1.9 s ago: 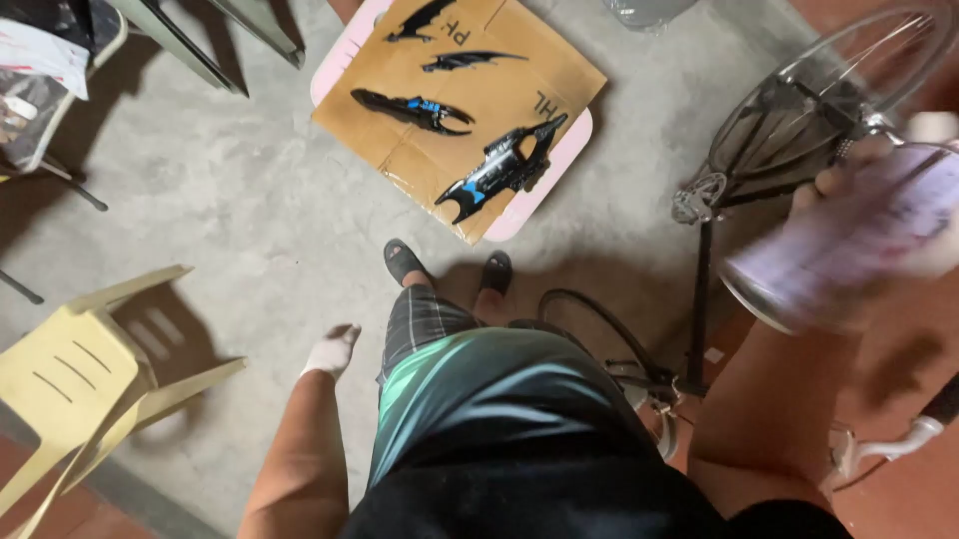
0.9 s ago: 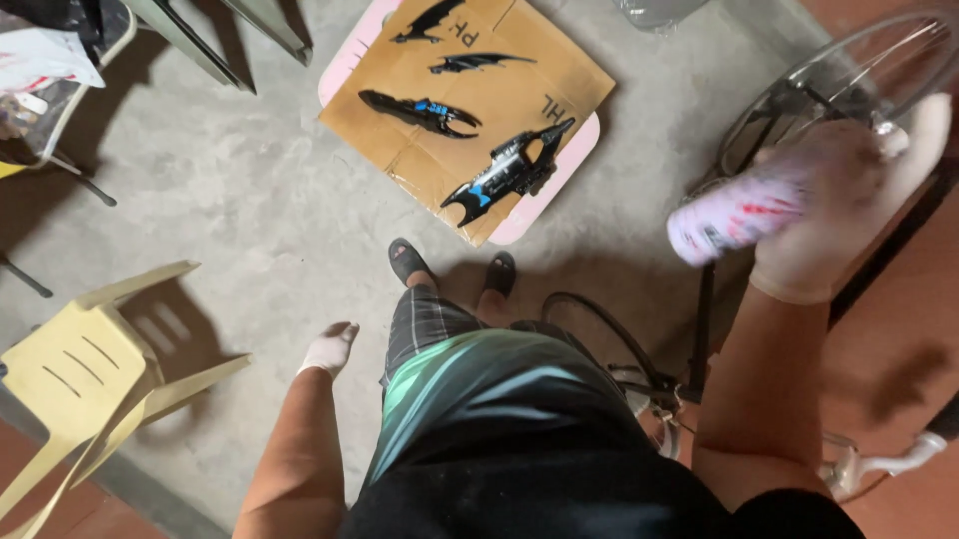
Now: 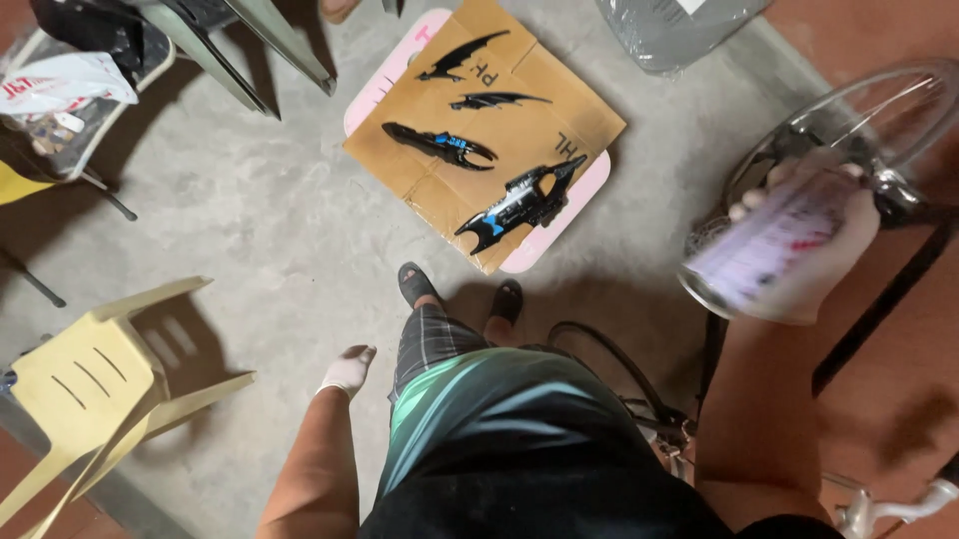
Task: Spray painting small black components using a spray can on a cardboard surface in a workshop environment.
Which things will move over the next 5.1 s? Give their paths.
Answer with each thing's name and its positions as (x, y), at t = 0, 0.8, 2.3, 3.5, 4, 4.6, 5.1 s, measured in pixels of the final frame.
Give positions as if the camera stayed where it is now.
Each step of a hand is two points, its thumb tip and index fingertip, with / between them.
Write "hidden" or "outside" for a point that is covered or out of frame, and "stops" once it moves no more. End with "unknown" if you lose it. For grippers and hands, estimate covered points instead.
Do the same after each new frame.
lavender spray paint can: (772, 243) (745, 216) (736, 215) (666, 216) (648, 189) (671, 210) (685, 200)
right hand: (855, 190)/(823, 164) (780, 169)/(872, 129) (769, 173)/(854, 127) (702, 162)/(738, 126) (631, 171)/(696, 106) (706, 153)/(716, 133) (692, 168)/(761, 116)

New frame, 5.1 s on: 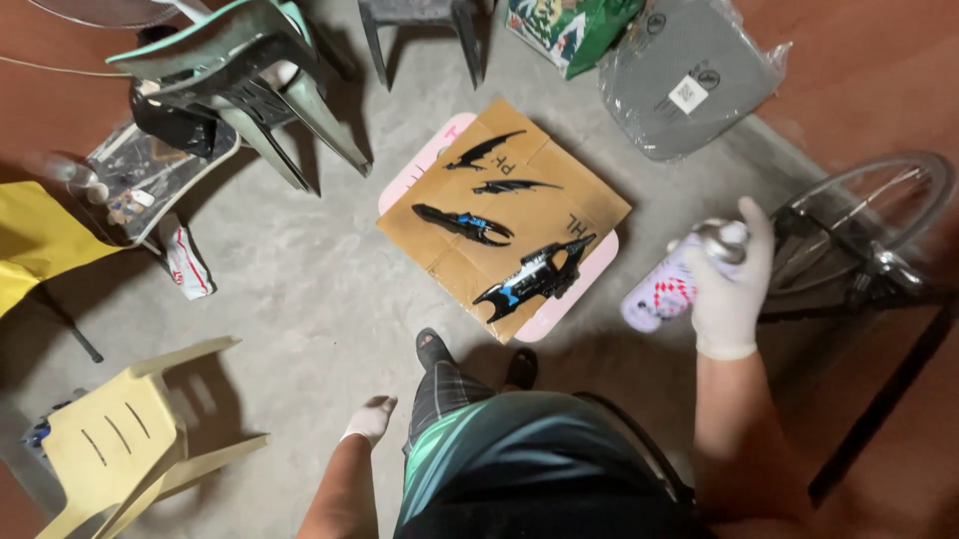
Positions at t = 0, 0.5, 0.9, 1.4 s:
lavender spray paint can: (682, 279) (691, 289) (673, 298) (644, 298)
left hand: (395, 396)/(388, 399) (395, 399)/(389, 400) (396, 397)/(389, 399) (424, 376)/(416, 373)
right hand: (685, 251)/(742, 208) (739, 232)/(748, 212) (680, 255)/(705, 212) (667, 248)/(666, 224)

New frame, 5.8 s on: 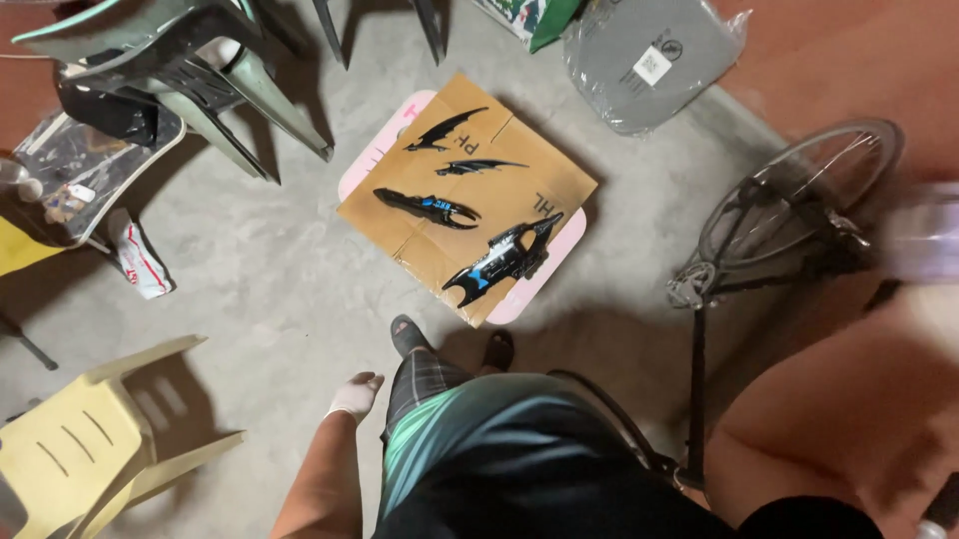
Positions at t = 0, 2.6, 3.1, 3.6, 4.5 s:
lavender spray paint can: (922, 234) (641, 259) (581, 312) (582, 313) (885, 229)
right hand: (861, 166)/(834, 155) (644, 254)/(675, 238) (594, 271)/(594, 229) (587, 294)/(609, 245) (932, 191)/(917, 177)

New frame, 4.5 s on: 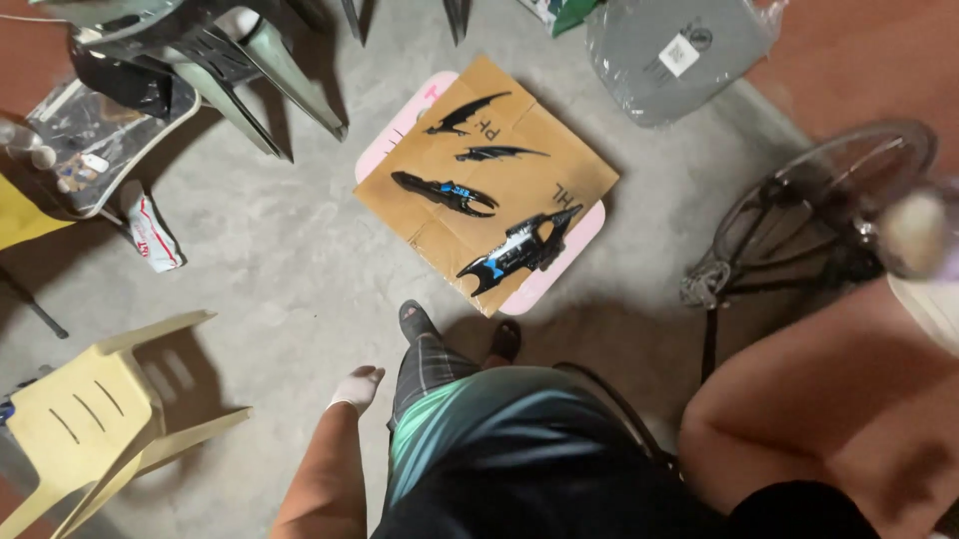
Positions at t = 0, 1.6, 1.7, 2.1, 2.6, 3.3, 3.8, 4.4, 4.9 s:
lavender spray paint can: (922, 232) (737, 175) (612, 165) (354, 143) (284, 36) (314, 66) (319, 70) (302, 48) (310, 63)
left hand: (382, 369)/(374, 369) (328, 297)/(322, 293) (266, 222)/(260, 217) (90, 7)/(84, 20) outside/(103, 47) outside outside outside outside
right hand: outside (817, 151)/(820, 83) unknown

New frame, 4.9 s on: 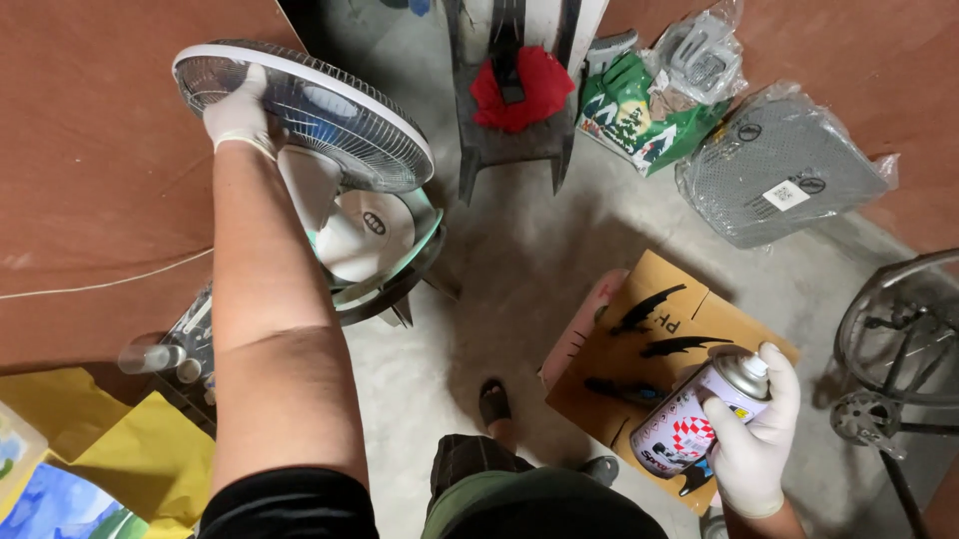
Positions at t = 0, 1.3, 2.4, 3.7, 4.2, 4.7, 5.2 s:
lavender spray paint can: (698, 415) (705, 394) (675, 380) outside outside outside outside
white electric fan: (312, 168) (310, 162) (316, 192) stops
left hand: (258, 62)/(247, 89) (332, 201)/(256, 193) (335, 219)/(311, 208) unknown
right hand: (712, 404)/(767, 352) (719, 383)/(781, 330) (674, 380)/(724, 325) outside outside outside outside

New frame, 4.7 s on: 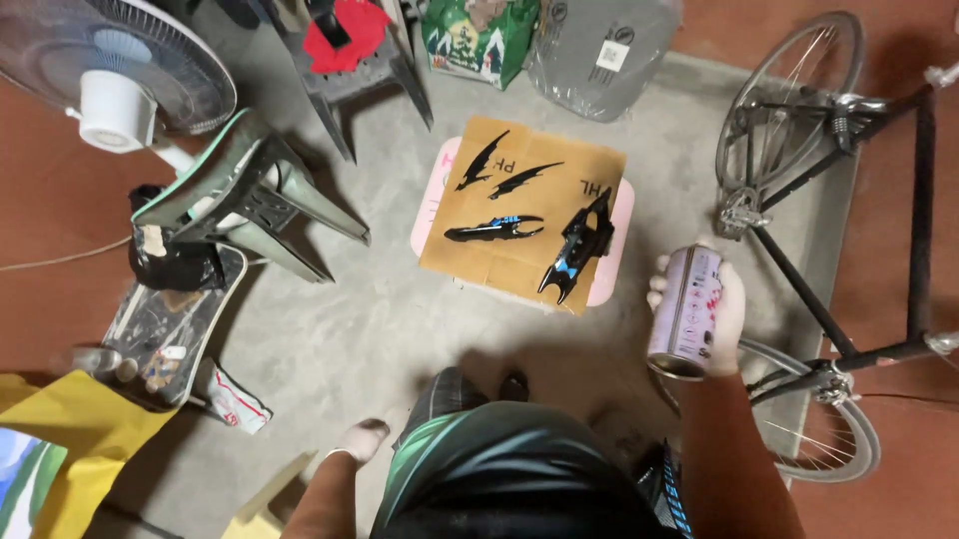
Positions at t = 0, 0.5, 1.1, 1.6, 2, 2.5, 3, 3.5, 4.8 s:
lavender spray paint can: (685, 311) (643, 340) (563, 359) (523, 392) (535, 385) (536, 363) (553, 200) (535, 174) (501, 174)
left hand: (389, 420)/(386, 420) (380, 388)/(374, 387) (345, 493)/(342, 498) (351, 462)/(349, 459) (345, 467)/(343, 468) (350, 456)/(351, 457) (349, 440)/(346, 442) (416, 476)/(408, 482) (394, 428)/(391, 434)
right hand: (701, 256)/(694, 243) (667, 309)/(688, 277) (590, 318)/(592, 298) (524, 354)/(530, 325) (541, 355)/(561, 320) (530, 330)/(549, 294) (537, 172)/(548, 139) (515, 158)/(519, 133) (484, 162)/(478, 146)

